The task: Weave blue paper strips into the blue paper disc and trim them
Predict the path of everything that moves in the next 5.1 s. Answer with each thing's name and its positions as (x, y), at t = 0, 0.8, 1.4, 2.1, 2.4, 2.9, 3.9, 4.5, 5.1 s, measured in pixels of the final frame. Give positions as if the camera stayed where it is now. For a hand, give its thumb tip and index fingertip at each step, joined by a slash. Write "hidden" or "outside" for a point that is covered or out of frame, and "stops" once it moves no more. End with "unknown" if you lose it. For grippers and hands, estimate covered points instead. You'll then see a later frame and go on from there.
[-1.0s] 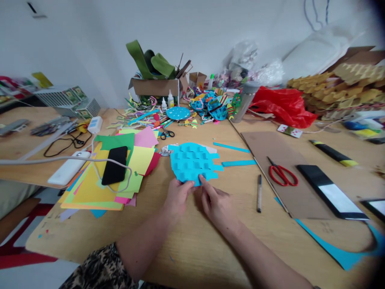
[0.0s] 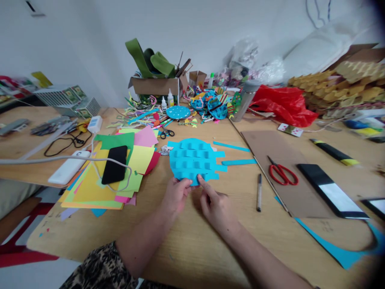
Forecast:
blue woven paper disc: (192, 161) (190, 160) (190, 160) (190, 159) (188, 158) (199, 165) (197, 163) (198, 164) (203, 162)
left hand: (195, 180)/(193, 174) (192, 176)/(189, 171) (192, 176)/(189, 173) (192, 176)/(189, 171) (190, 173)/(186, 168) (200, 183)/(198, 180) (195, 177)/(195, 175) (195, 177)/(194, 171) (181, 167)/(186, 171)
right hand: (204, 193)/(198, 177) (201, 197)/(196, 178) (203, 195)/(196, 178) (202, 195)/(196, 177) (204, 191)/(200, 186) (206, 182)/(207, 197) (212, 183)/(207, 200) (213, 181)/(217, 198) (220, 178)/(222, 196)

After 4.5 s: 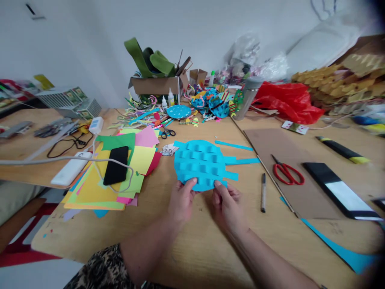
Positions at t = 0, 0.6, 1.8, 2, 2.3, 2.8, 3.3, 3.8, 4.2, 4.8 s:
blue woven paper disc: (200, 165) (205, 162) (199, 166) (200, 166) (205, 162) (202, 160) (200, 161) (201, 161) (213, 154) (203, 167)
left hand: (197, 177)/(196, 172) (183, 167)/(187, 171) (178, 167)/(177, 171) (179, 167)/(177, 174) (176, 164)/(184, 165) (202, 178)/(199, 165) (200, 181)/(196, 169) (200, 181)/(197, 166) (204, 184)/(201, 173) (166, 157)/(167, 159)
right hand: (216, 182)/(219, 198) (222, 178)/(225, 196) (217, 181)/(220, 197) (217, 180)/(220, 197) (222, 177)/(225, 195) (218, 178)/(221, 195) (219, 178)/(218, 196) (217, 179)/(221, 190) (229, 176)/(232, 191) (224, 175)/(231, 188)

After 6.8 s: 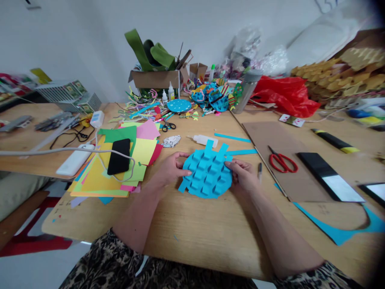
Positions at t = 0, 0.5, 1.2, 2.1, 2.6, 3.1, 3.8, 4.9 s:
blue woven paper disc: (208, 173) (207, 173) (205, 180) (204, 182) (205, 182) (205, 182) (200, 172) (201, 177)
left hand: (194, 175)/(189, 157) (193, 175)/(188, 159) (192, 167)/(189, 156) (191, 174)/(187, 162) (191, 173)/(186, 161) (192, 173)/(186, 161) (190, 165)/(184, 153) (191, 168)/(187, 155)
right hand: (225, 162)/(234, 172) (224, 162)/(233, 172) (221, 166)/(230, 174) (218, 167)/(225, 174) (219, 166)/(226, 174) (219, 167)/(226, 173) (225, 162)/(233, 177) (223, 162)/(229, 175)

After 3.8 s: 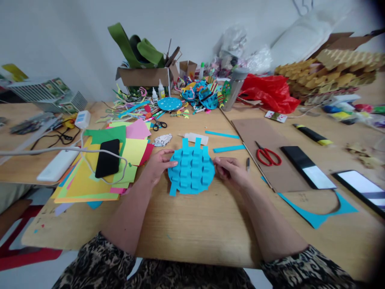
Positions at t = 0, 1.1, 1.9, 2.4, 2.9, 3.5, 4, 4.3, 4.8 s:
blue woven paper disc: (191, 170) (192, 175) (195, 184) (194, 189) (197, 178) (197, 171) (193, 164) stops
left hand: (181, 163)/(175, 151) (182, 166)/(178, 154) (182, 163)/(179, 152) (183, 168)/(179, 155) (183, 163)/(182, 153) (183, 177)/(184, 155) (182, 171)/(180, 152) stops
right hand: (215, 158)/(222, 173) (213, 159)/(219, 171) (209, 165)/(216, 175) (205, 169)/(213, 178) (211, 162)/(220, 170) (216, 156)/(222, 169) (205, 168)/(210, 175) (205, 171)/(212, 175) (216, 159)/(226, 168)

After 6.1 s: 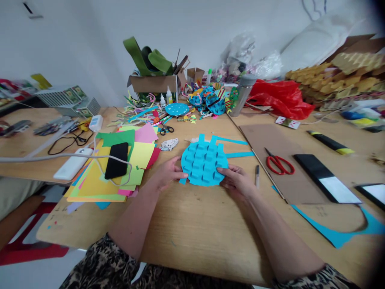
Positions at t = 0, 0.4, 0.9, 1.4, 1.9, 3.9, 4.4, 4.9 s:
blue woven paper disc: (205, 163) (204, 162) (202, 160) (204, 155) (201, 169) (194, 153) (192, 151) (197, 162)
red-handled scissors: (277, 162) (277, 162) (277, 162) (277, 162) (277, 162) hidden (234, 164) (234, 171)
left hand: (190, 176)/(189, 159) (189, 176)/(188, 159) (188, 173)/(188, 160) (188, 169)/(185, 162) (181, 159)/(179, 150) (178, 157)/(174, 159) (175, 155)/(173, 157) (179, 160)/(177, 159)
right hand: (218, 170)/(226, 175) (226, 164)/(232, 173) (231, 158)/(232, 169) (225, 163)/(223, 161) (230, 169)/(224, 164) unknown

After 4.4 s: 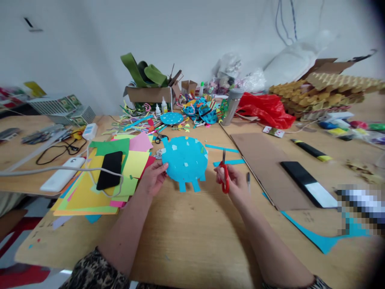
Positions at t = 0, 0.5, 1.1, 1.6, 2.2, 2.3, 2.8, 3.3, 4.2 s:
blue woven paper disc: (185, 160) (191, 170) (194, 173) (192, 167) (191, 170) (191, 170) (191, 172) (190, 171) (189, 177)
red-handled scissors: (225, 173) (228, 180) (228, 177) (227, 175) (227, 183) (227, 183) (228, 183) (227, 183) (225, 186)
left hand: (169, 164)/(167, 165) (173, 169)/(171, 168) (176, 171)/(170, 173) (175, 170)/(172, 169) stops
right hand: (217, 169)/(219, 175) (214, 178)/(222, 186) (213, 176)/(223, 183) (214, 173)/(221, 179) (213, 177)/(223, 187) (213, 177)/(223, 187) (212, 179)/(224, 188) (211, 181)/(223, 188) (210, 183)/(224, 190)

